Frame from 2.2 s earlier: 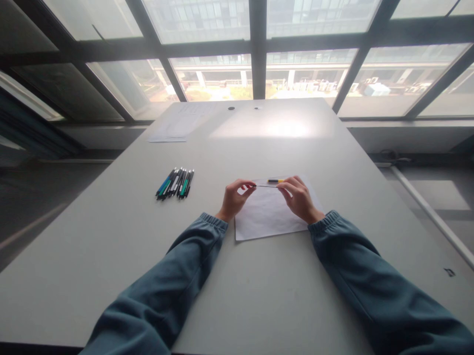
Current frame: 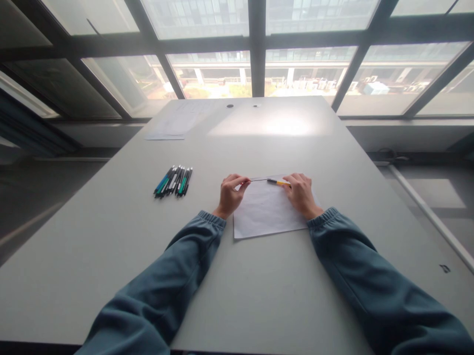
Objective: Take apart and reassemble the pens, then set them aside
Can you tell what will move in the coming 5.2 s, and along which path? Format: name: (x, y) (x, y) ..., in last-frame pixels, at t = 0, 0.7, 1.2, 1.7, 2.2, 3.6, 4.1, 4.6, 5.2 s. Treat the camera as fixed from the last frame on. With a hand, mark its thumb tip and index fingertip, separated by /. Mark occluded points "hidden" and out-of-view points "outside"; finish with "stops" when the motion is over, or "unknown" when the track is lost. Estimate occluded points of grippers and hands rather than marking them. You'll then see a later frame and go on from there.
yellow pen with black grip: (281, 183) (288, 174) (286, 180) (285, 180) (278, 183) (271, 188) stops
left hand: (250, 181)/(251, 183) (243, 177)/(245, 178) (244, 178)/(246, 180) (247, 179)/(248, 181) (250, 182)/(251, 183) (259, 190)/(258, 182) stops
right hand: (284, 184)/(282, 182) (290, 178)/(288, 175) (284, 180)/(281, 177) (283, 181)/(279, 179) (280, 186)/(277, 183) (276, 190)/(271, 190) (276, 191)/(270, 191) (275, 191)/(270, 190) (275, 191)/(275, 194)

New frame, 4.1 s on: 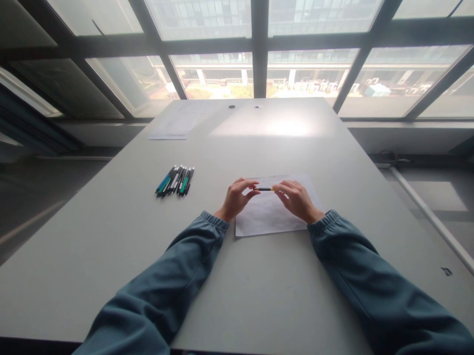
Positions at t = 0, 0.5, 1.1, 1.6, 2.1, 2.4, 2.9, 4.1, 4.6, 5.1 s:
left hand: (261, 193)/(259, 184) (261, 192)/(260, 185) (261, 194)/(261, 186) (261, 193)/(260, 186) (260, 190)/(257, 182) (255, 185)/(250, 198) (259, 188)/(257, 190) (256, 185)/(249, 200) (258, 187)/(253, 197) (260, 190)/(257, 189)

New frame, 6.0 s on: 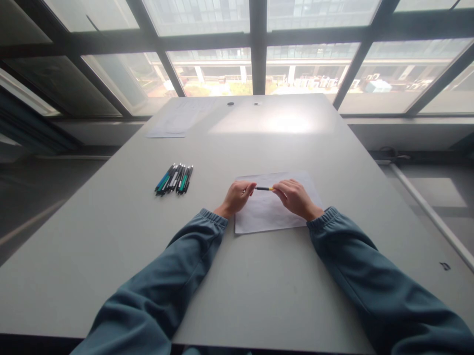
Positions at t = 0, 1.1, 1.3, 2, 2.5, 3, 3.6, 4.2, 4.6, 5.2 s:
yellow pen with black grip: (271, 189) (272, 187) (271, 188) (272, 189) (271, 179) (280, 180) (297, 188) (294, 181) (300, 179) (277, 195)
white sheet of paper: (273, 204) (273, 204) (273, 204) (273, 204) (273, 204) (273, 204) (273, 204) (274, 202) (282, 207) (285, 209)
left hand: (256, 184)/(250, 198) (260, 187)/(257, 186) (257, 185)/(253, 197) (261, 190)/(258, 195) (255, 183)/(253, 184) (262, 190)/(261, 192) (246, 179)/(250, 176) (251, 187)/(257, 184) (258, 195)/(265, 189) (260, 197)/(265, 192)
right hand: (273, 191)/(273, 193) (274, 189)/(274, 192) (273, 190)/(273, 193) (274, 190)/(274, 193) (299, 170)/(297, 164) (294, 168)/(284, 173) (309, 167)/(307, 176) (316, 162)/(289, 170) (288, 172)/(289, 177) (260, 196)/(268, 199)

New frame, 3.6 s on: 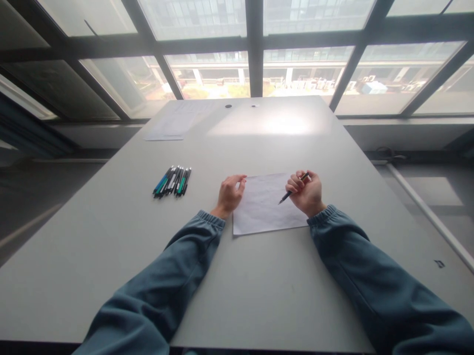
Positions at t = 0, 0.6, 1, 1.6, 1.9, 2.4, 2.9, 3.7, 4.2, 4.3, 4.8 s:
yellow pen with black grip: (294, 188) (291, 182) (297, 180) (275, 196) (274, 196) (273, 196) (292, 188) (278, 193) (269, 182) (268, 180) (266, 179)
white sheet of paper: (270, 204) (272, 203) (279, 208) (284, 209) stops
left hand: (244, 181)/(248, 178) (250, 188)/(255, 185) (256, 196)/(263, 190) (258, 198)/(263, 193) (258, 198)/(264, 193) (258, 198)/(263, 193) (257, 198)/(263, 192) (262, 195)/(263, 186) (256, 188)/(255, 185) (255, 187)/(254, 184) (254, 185)/(253, 183)
right hand: (305, 168)/(304, 177) (312, 163)/(286, 171) (285, 173)/(286, 178) (258, 197)/(266, 200) (259, 197)/(266, 200) (259, 197)/(266, 201) (276, 181)/(280, 188) (266, 190)/(266, 191) (283, 179)/(287, 168) (285, 178)/(287, 167) (278, 183)/(282, 166)

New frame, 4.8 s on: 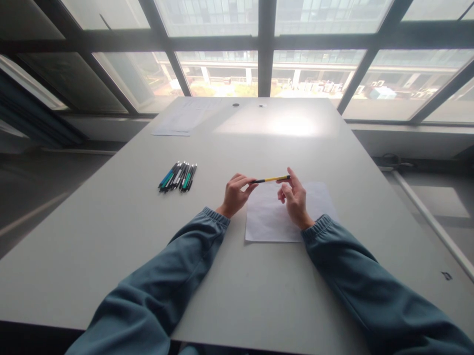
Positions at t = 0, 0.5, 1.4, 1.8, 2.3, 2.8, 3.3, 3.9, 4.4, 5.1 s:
yellow pen with black grip: (271, 179) (271, 181) (256, 181) (280, 174) (326, 164) stops
left hand: (259, 184)/(258, 182) (258, 184)/(258, 182) (243, 172)/(246, 175) (254, 181)/(258, 178) (265, 204)/(267, 193) stops
right hand: (283, 184)/(287, 167) (286, 181)/(286, 174) (272, 195)/(270, 198) (295, 188)/(292, 193) (334, 174)/(331, 177) (329, 170)/(329, 174) stops

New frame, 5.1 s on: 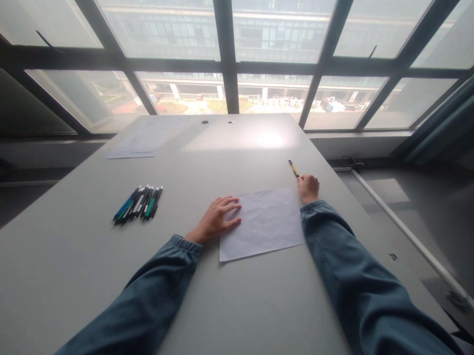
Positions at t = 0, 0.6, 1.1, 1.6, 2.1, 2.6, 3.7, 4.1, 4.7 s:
black pen: (157, 202) (157, 202) (157, 202) (157, 202) (157, 202) (159, 201) (205, 195) (233, 198) (247, 200)
left hand: (241, 220)/(242, 208) (240, 219)/(241, 208) (239, 219)/(242, 208) (219, 198)/(222, 193) (158, 193)/(160, 192) (161, 197)/(162, 196) (206, 190)/(203, 188) (228, 197)/(224, 196) (232, 204)/(231, 198)
right hand: (300, 178)/(299, 180) (291, 175)/(290, 179) (259, 200)/(258, 205) (260, 202)/(257, 202) (261, 202)/(258, 203) (260, 203)/(258, 204) (259, 200)/(254, 200) (256, 201)/(254, 198) (266, 199)/(267, 196)

